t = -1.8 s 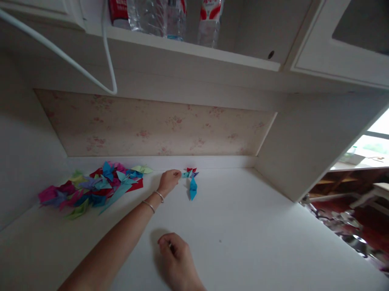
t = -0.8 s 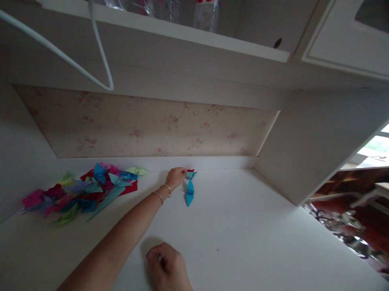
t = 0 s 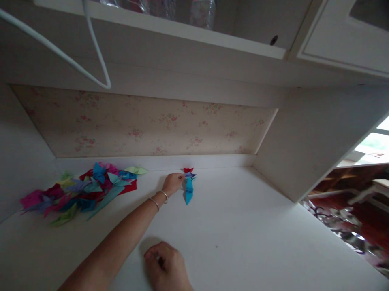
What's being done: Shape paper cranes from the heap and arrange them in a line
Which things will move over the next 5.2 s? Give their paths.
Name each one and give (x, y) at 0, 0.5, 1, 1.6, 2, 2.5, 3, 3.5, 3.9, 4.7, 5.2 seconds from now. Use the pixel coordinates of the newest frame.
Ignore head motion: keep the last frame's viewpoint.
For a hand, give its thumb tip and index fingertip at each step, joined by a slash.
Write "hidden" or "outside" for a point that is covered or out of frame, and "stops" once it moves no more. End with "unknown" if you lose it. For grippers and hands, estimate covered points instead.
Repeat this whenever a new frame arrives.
pale teal paper crane: (114, 179) (114, 179) (114, 179) (114, 179) (114, 179) (114, 179) (114, 179) (114, 179) (114, 179) (106, 178) (130, 237)
left hand: (185, 177)/(187, 178) (184, 178)/(186, 179) (185, 179)/(186, 180) (150, 210)/(152, 216) (109, 255)/(101, 279) (107, 257)/(95, 281) (120, 256)/(104, 282) (121, 254)/(108, 281) (123, 255)/(114, 280) (123, 254)/(113, 278) (106, 248)/(118, 247)
right hand: (152, 257)/(143, 260) (152, 257)/(142, 260) (152, 257)/(141, 262) (151, 260)/(142, 267) (143, 267)/(143, 268) (141, 269)/(142, 271) (136, 214)/(134, 215) (118, 182)/(115, 177) (121, 183)/(117, 180) (109, 178)/(110, 180) (135, 242)/(137, 242)

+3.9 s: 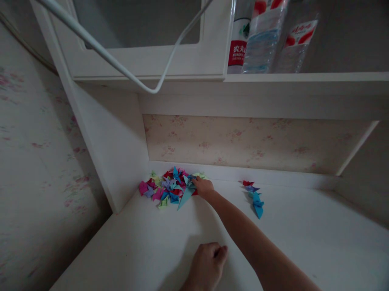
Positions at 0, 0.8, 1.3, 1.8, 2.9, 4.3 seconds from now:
pale teal paper crane: (188, 181) (188, 179) (227, 232) (235, 245) (238, 256) (235, 250)
left hand: (226, 245)/(221, 265) (224, 245)/(220, 263) (217, 234)/(219, 237) (237, 260)/(233, 251) (241, 270)/(238, 277) (240, 265)/(232, 274)
right hand: (198, 185)/(193, 182) (195, 180)/(193, 181) (240, 236)/(234, 239) (249, 252)/(240, 254) (255, 248)/(251, 265) (253, 248)/(244, 250)

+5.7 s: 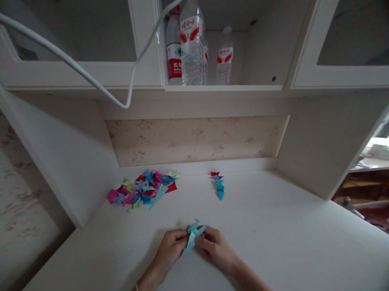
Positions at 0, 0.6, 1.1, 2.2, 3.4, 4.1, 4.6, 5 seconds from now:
pale teal paper crane: (194, 234) (194, 232) (215, 215) (225, 204) stops
pale teal folded paper triangle: (159, 194) (159, 194) (159, 194) (159, 194) (168, 195) (195, 215) (194, 214) (193, 230)
left hand: (193, 236)/(188, 248) (194, 234)/(189, 247) (196, 238)/(195, 245) (195, 233)/(192, 239) (161, 208)/(163, 205) (198, 228)/(198, 235) (187, 222)/(188, 227) (183, 220)/(185, 217)
right hand: (196, 238)/(198, 244) (196, 234)/(202, 241) (221, 212)/(219, 215) (233, 209)/(229, 205) (220, 224)/(226, 240) (203, 220)/(192, 224) (202, 220)/(198, 220) (203, 228)/(199, 227)

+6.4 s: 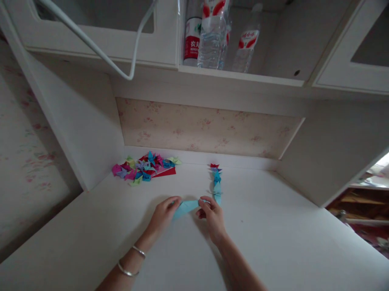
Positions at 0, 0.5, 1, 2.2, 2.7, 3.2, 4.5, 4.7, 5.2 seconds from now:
pale teal folded paper triangle: (186, 208) (207, 220) (221, 217) (227, 214) stops
bright blue paper crane: (145, 176) (145, 176) (145, 176) (145, 176) (145, 176) (154, 174) (190, 205) stops
left hand: (182, 201)/(183, 200) (188, 208)/(188, 207) (189, 214)/(190, 213) (187, 213)/(189, 220) (181, 206)/(180, 210) (184, 209)/(182, 215) (183, 201)/(183, 202) (182, 201)/(181, 201) (185, 205)/(185, 205)
right hand: (201, 200)/(200, 199) (223, 210)/(223, 211) (238, 212)/(235, 210) (185, 200)/(181, 200) (147, 181)/(147, 175) (159, 179)/(158, 176) (200, 204)/(199, 201) (200, 205)/(196, 203) (198, 206)/(194, 207)

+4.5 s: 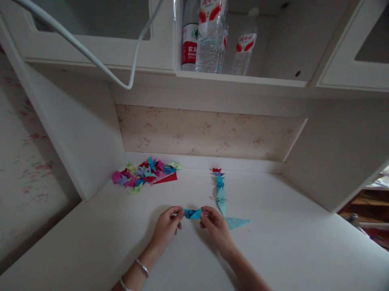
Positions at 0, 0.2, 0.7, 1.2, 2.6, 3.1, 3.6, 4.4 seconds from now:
bright blue paper crane: (193, 214) (192, 213) (192, 215) (191, 214) (227, 170) stops
left hand: (184, 210)/(184, 211) (183, 210)/(183, 210) (187, 214)/(187, 215) (186, 213)/(185, 212) (226, 165)/(225, 167) (226, 167)/(224, 169) (216, 172)/(217, 174) (181, 212)/(183, 216)
right hand: (203, 213)/(202, 210) (202, 214)/(198, 212) (200, 215)/(196, 217) (199, 215)/(196, 218) unknown

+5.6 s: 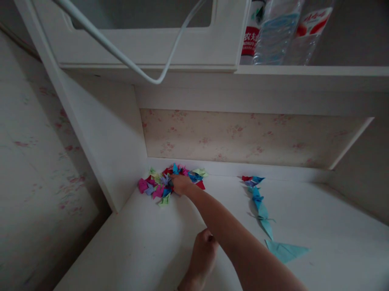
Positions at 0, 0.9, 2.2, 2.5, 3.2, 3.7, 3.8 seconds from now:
lavender paper crane: (167, 180) (233, 231) (232, 245) (235, 250) (236, 214) (279, 201) (271, 202)
right hand: (176, 185)/(171, 181) (244, 246)/(236, 244) (252, 247)/(242, 238) (251, 252)/(247, 254) (257, 243)/(246, 235) (248, 244)/(240, 250) (246, 245)/(239, 250)

